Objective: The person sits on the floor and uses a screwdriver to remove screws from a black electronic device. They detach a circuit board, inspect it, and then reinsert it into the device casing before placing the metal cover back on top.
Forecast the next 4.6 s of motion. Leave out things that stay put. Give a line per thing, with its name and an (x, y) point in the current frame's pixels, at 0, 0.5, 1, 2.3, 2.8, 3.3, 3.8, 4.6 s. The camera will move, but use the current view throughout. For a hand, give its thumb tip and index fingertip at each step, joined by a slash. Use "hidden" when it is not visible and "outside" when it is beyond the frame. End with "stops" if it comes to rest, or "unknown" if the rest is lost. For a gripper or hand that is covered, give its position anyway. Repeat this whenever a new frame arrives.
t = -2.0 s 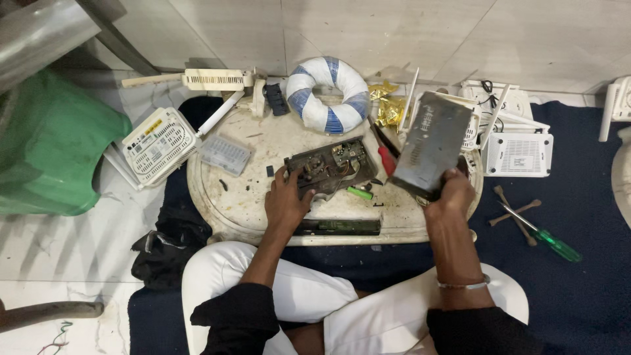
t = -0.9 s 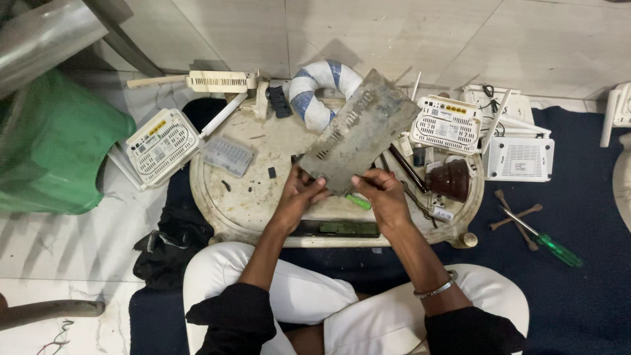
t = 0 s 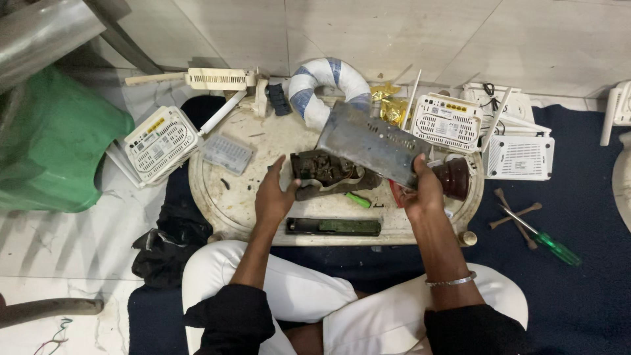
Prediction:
grey vented metal cover: (373, 144) (366, 147) (375, 137) (358, 155) (342, 169) (332, 181) (330, 180) (324, 179)
black device casing with circuit board: (333, 173) (333, 174) (335, 171) (335, 187) (335, 187) (332, 207) (329, 206) (326, 206)
left hand: (300, 179)/(284, 155) (300, 190)/(291, 177) (324, 188)/(309, 152) (286, 168)/(291, 165) (309, 169)/(297, 160) (299, 172)/(288, 175) (293, 175)/(282, 182) (288, 173)/(280, 183)
right hand: (421, 155)/(412, 158) (412, 159)/(404, 161) (422, 156)/(409, 159) (403, 154)/(398, 154) (383, 161)/(388, 157) (371, 173)/(375, 180) (364, 174)/(368, 183) (359, 172)/(373, 179)

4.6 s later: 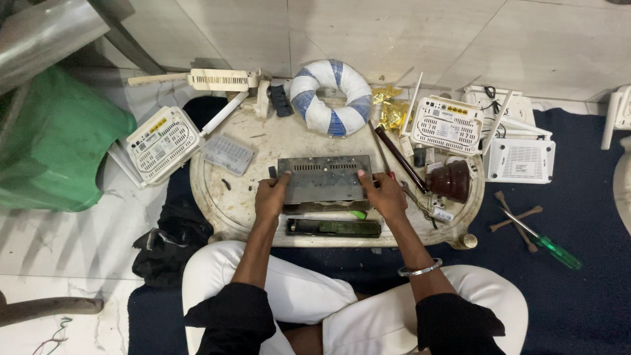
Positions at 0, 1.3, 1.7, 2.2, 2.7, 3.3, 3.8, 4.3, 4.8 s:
grey vented metal cover: (324, 179) (328, 182) (329, 181) (327, 183) (325, 179) (352, 133) (358, 127) stops
black device casing with circuit board: (326, 206) (327, 208) (329, 208) hidden hidden (328, 180) stops
left hand: (288, 173)/(280, 183) (293, 174)/(287, 176) (296, 174)/(283, 176) (292, 172)/(277, 177) (278, 164)/(274, 179) (321, 187)/(308, 185) (322, 191)/(320, 182) (319, 195)/(327, 177) (320, 199)/(332, 175)
right hand: (359, 173)/(374, 179) (362, 175)/(369, 183) (361, 174)/(370, 186) (361, 176)/(370, 184) (366, 168)/(372, 177) (392, 158)/(379, 161) stops

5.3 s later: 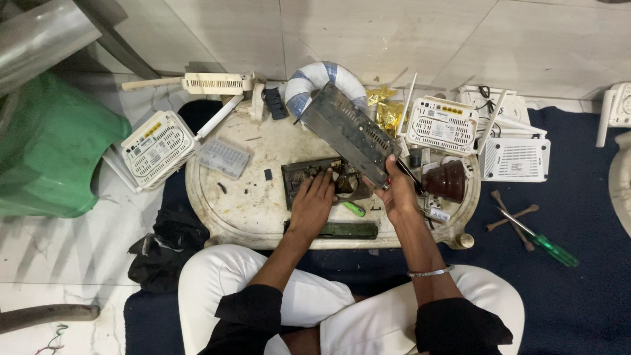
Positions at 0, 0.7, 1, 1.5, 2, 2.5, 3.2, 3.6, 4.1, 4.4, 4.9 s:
grey vented metal cover: (350, 133) (349, 133) (350, 133) (350, 133) (348, 135) (349, 146) (348, 150) (346, 157) (324, 174) stops
black device casing with circuit board: (326, 181) (325, 183) (324, 183) (324, 182) (325, 183) (327, 183) (327, 184) (324, 200) stops
left hand: (327, 198)/(328, 181) (329, 191)/(328, 171) (325, 194)/(327, 169) (326, 195)/(324, 173) (334, 191)/(324, 164) (332, 196)/(329, 173) (328, 191)/(334, 179) (283, 179)/(281, 169) (285, 173)/(281, 178) stops
right hand: (389, 157)/(376, 161) (390, 157)/(376, 159) (390, 158)/(375, 161) (390, 157)/(376, 159) (388, 156)/(377, 160) (394, 160)/(388, 162) (394, 160)/(390, 163) (393, 160)/(389, 173) (363, 170)/(364, 175) (361, 171)/(364, 173) (360, 174)/(363, 177)

